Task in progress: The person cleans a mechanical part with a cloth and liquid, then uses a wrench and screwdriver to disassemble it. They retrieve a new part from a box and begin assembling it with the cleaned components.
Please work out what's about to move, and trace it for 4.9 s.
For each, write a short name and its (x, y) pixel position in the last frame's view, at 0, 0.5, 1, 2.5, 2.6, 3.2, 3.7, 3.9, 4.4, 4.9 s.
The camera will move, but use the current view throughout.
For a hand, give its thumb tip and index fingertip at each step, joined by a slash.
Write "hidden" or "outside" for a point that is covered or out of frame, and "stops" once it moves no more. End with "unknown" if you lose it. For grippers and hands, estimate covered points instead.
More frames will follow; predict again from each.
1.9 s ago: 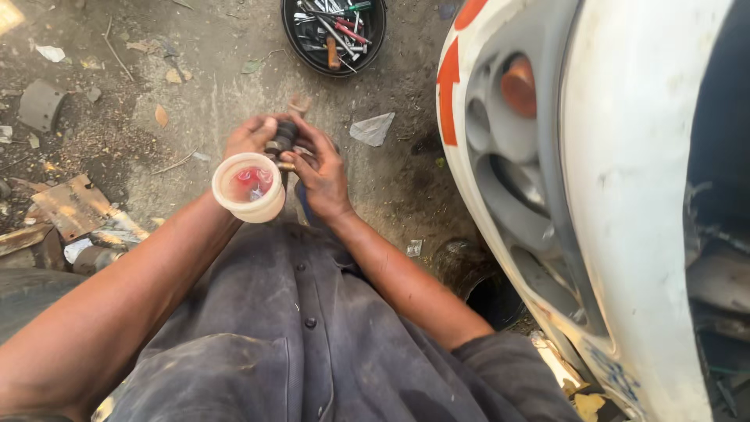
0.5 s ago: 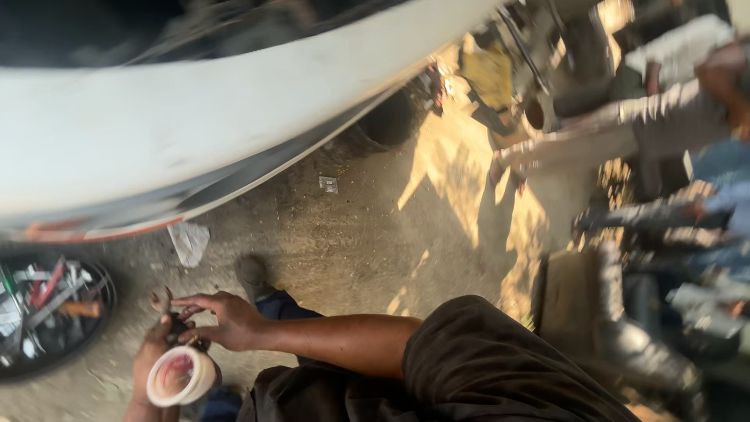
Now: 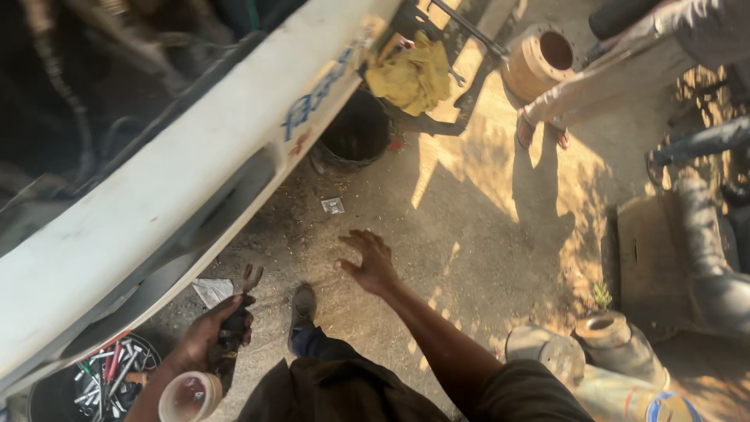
clutch master cylinder with plastic reservoir: (220, 358) (224, 300) (233, 218) (306, 300) (305, 323) (331, 276) (338, 208) (343, 220) (359, 282) (345, 347)
yellow cloth: (410, 74) (410, 74) (407, 69) (505, 63) (502, 78) (336, 207) (351, 205) (357, 211) (356, 243) (333, 281)
silver combination wrench: hidden hidden hidden (424, 65) (424, 65) (424, 65) (421, 77) (420, 79) (411, 113) (312, 301)
left hand: (239, 300)/(253, 304) (275, 221)/(280, 239) (275, 146)/(283, 165) (287, 233)/(302, 236) (284, 264)/(299, 265) (295, 227)/(297, 228) (350, 203)/(317, 179) (331, 191)/(324, 193) (339, 239)/(307, 227) (300, 289)/(304, 279)
right hand: (338, 265)/(343, 238) (407, 204)/(410, 186) (411, 85)/(432, 54) (543, 45)/(518, 30) (522, 75)/(524, 50) (356, 208)/(335, 201) (435, 101)/(437, 88) (436, 104)/(437, 93) (440, 119)/(424, 127) (368, 258)/(354, 255)

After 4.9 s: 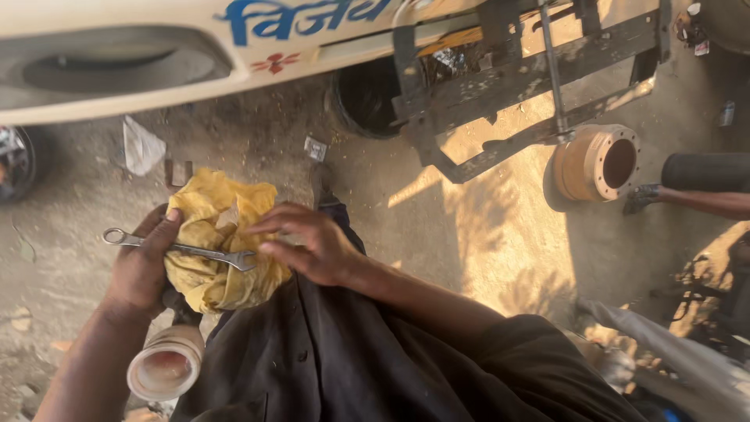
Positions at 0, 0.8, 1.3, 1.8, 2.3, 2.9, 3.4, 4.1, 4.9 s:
clutch master cylinder with plastic reservoir: (178, 316) (223, 284) (223, 305) (233, 305) (236, 305) (230, 263) (226, 268) (225, 268) (238, 308)
yellow cloth: (223, 240) (255, 242) (244, 268) (258, 268) (261, 264) (256, 280) (252, 286) (252, 285) (264, 272)
silver combination wrench: (178, 247) (228, 248) (225, 270) (237, 269) (241, 267) (236, 297) (230, 304) (227, 302) (246, 278)
black grease bucket: (369, 100) (369, 100) (384, 108) (387, 137) (378, 165) (394, 177) (397, 178) (398, 179) (383, 166)
left hand: (174, 226)/(197, 215) (222, 227)/(228, 228) (221, 250)/(225, 253) (234, 251)/(238, 253) (239, 251)/(242, 252) (234, 278)/(232, 277) (230, 284)/(226, 285) (228, 283)/(222, 283) (243, 258)/(245, 256)
right hand: (266, 250)/(254, 236) (400, 156)/(371, 145) (414, 155)/(391, 143) (417, 190)/(389, 183) (377, 213)/(375, 216) (357, 177)/(361, 176) (355, 180)/(358, 179) (352, 185)/(356, 183) (374, 180)/(381, 182)

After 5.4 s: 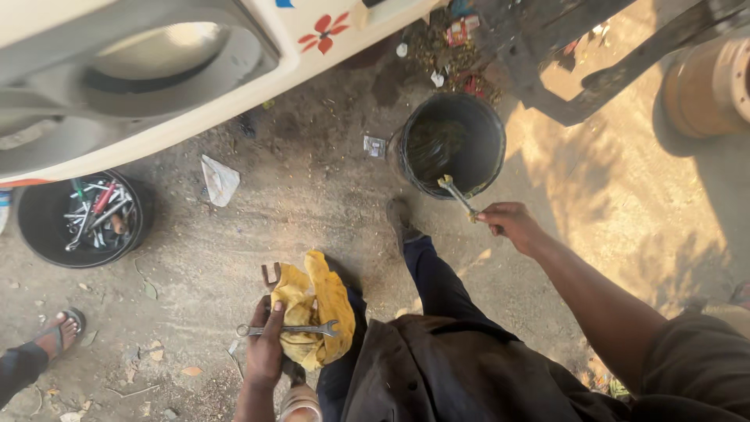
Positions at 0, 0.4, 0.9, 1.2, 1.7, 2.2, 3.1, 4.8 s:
clutch master cylinder with plastic reservoir: (293, 373) outside outside outside (254, 421) (316, 298) (287, 271) hidden
yellow cloth: (312, 311) (252, 372) outside outside (238, 359) (321, 229) (567, 8) (521, 37)
silver combination wrench: (288, 329) (242, 388) outside outside (233, 370) (317, 246) (271, 239) hidden
small greasy wrench: (459, 197) (329, 259) (146, 304) (122, 274) (72, 209) (72, 209) hidden hidden
left hand: (276, 301)/(278, 293) (217, 377)/(225, 366) outside outside (201, 350)/(204, 324) (307, 213)/(299, 201) (246, 204)/(264, 201) (273, 179)/(273, 183)
right hand: (482, 217)/(481, 220) (371, 232)/(378, 225) (205, 222)/(219, 220) (200, 226)/(193, 210) (323, 262)/(311, 238) (339, 213)/(323, 209) outside (506, 55)/(531, 20)

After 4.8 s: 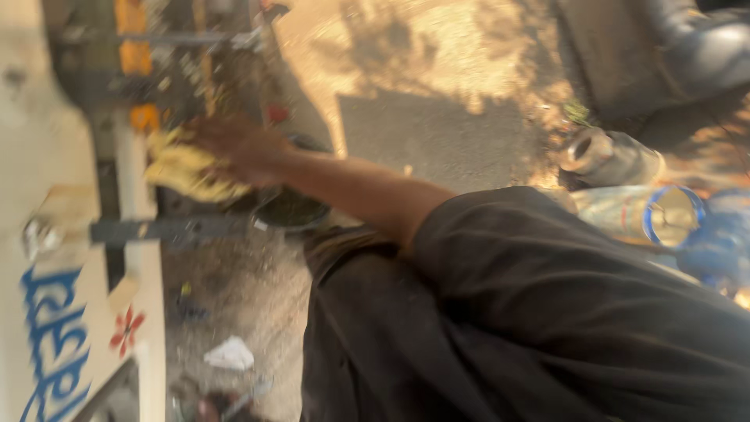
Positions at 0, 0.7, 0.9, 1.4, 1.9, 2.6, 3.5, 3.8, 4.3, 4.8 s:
clutch master cylinder with plastic reservoir: hidden outside outside (311, 412) (316, 354) (309, 331) (306, 317) (309, 318) (321, 290) (334, 303)
yellow cloth: (190, 166) (192, 154) (196, 151) (169, 135) (175, 164) stops
silver combination wrench: hidden outside outside (284, 402) (274, 349) (213, 257) (233, 283) (230, 283) (217, 262) (223, 260)
left hand: (216, 393)/(223, 386) (209, 420)/(222, 407) outside/(237, 411) (253, 398)/(262, 385) (240, 351)/(237, 341) (244, 319)/(235, 317) (234, 308)/(238, 294) (236, 302)/(246, 288) (269, 249)/(278, 242) (304, 246)/(289, 248)
right hand: (203, 174)/(183, 134) (211, 158)/(178, 129) (206, 151)/(186, 126) (162, 132)/(135, 110) (266, 327)/(256, 327) (227, 262)/(233, 264) (234, 295)/(229, 299) (231, 296)/(225, 300) (222, 290)/(236, 280) (233, 278)/(259, 249)

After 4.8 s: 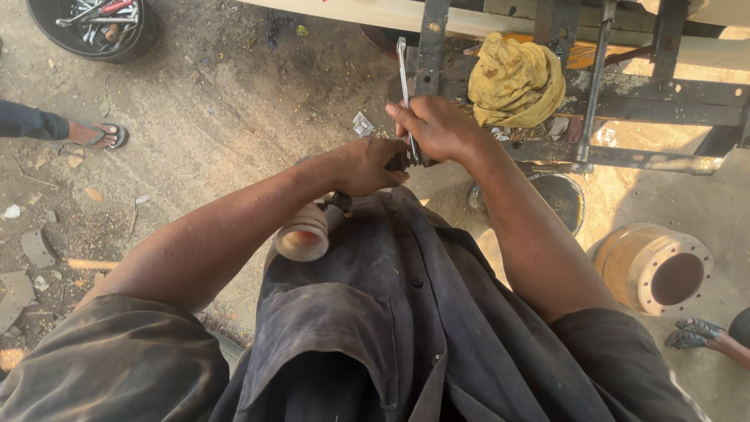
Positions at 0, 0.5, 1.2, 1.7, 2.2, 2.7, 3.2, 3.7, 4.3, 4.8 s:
clutch master cylinder with plastic reservoir: (337, 202) (265, 207) (145, 217) (140, 140) (165, 141) (176, 149) (179, 140) (169, 130) (161, 137) (173, 137)
silver combination wrench: (407, 100) (281, 89) (110, 103) (99, 95) (151, 111) (165, 112) (132, 91) (133, 102) (146, 106) (152, 103)
left hand: (404, 180)/(398, 162) (319, 144)/(319, 150) (156, 137)/(172, 136) (133, 100)/(143, 111) (165, 107)/(175, 116) (181, 115)/(180, 118) (136, 79)/(136, 77) (138, 92)/(137, 92) (148, 95)/(152, 98) (154, 91)/(158, 95)
right hand: (391, 107)/(406, 134) (278, 106)/(298, 118) (133, 83)/(153, 102) (145, 78)/(159, 85) (172, 103)/(181, 108) (192, 112)/(199, 119) (179, 109)/(190, 118) (175, 105)/(174, 99) (188, 111)/(181, 104) (192, 113)/(190, 108)

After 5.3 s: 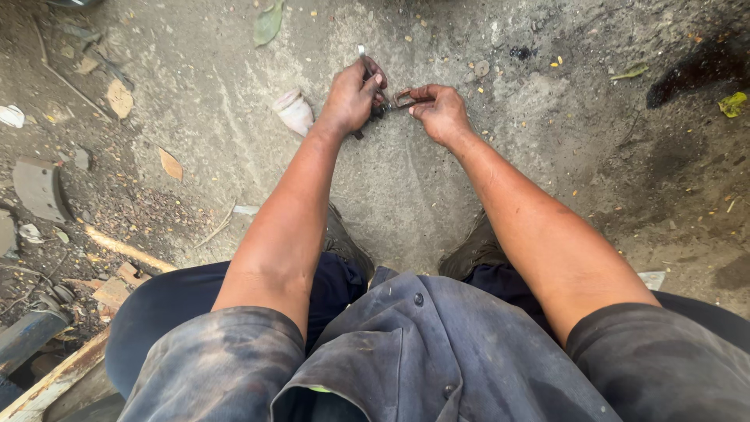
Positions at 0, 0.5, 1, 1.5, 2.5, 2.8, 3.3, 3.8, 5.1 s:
clutch master cylinder with plastic reservoir: (352, 124) (330, 118) stops
silver combination wrench: (370, 73) (376, 80) (382, 74) (382, 80) (384, 92) (403, 79) hidden hidden hidden
green-handled screwdriver: hidden hidden hidden hidden (441, 153) (429, 160) (431, 151) (422, 138) (429, 142)
left hand: (388, 67)/(386, 69) (391, 73)/(387, 73) (401, 64)/(391, 64) (377, 36)/(372, 35) (387, 74)/(381, 81) (407, 66)/(403, 71) (389, 83)/(378, 89) (401, 83)/(390, 82) (350, 78)/(350, 77)

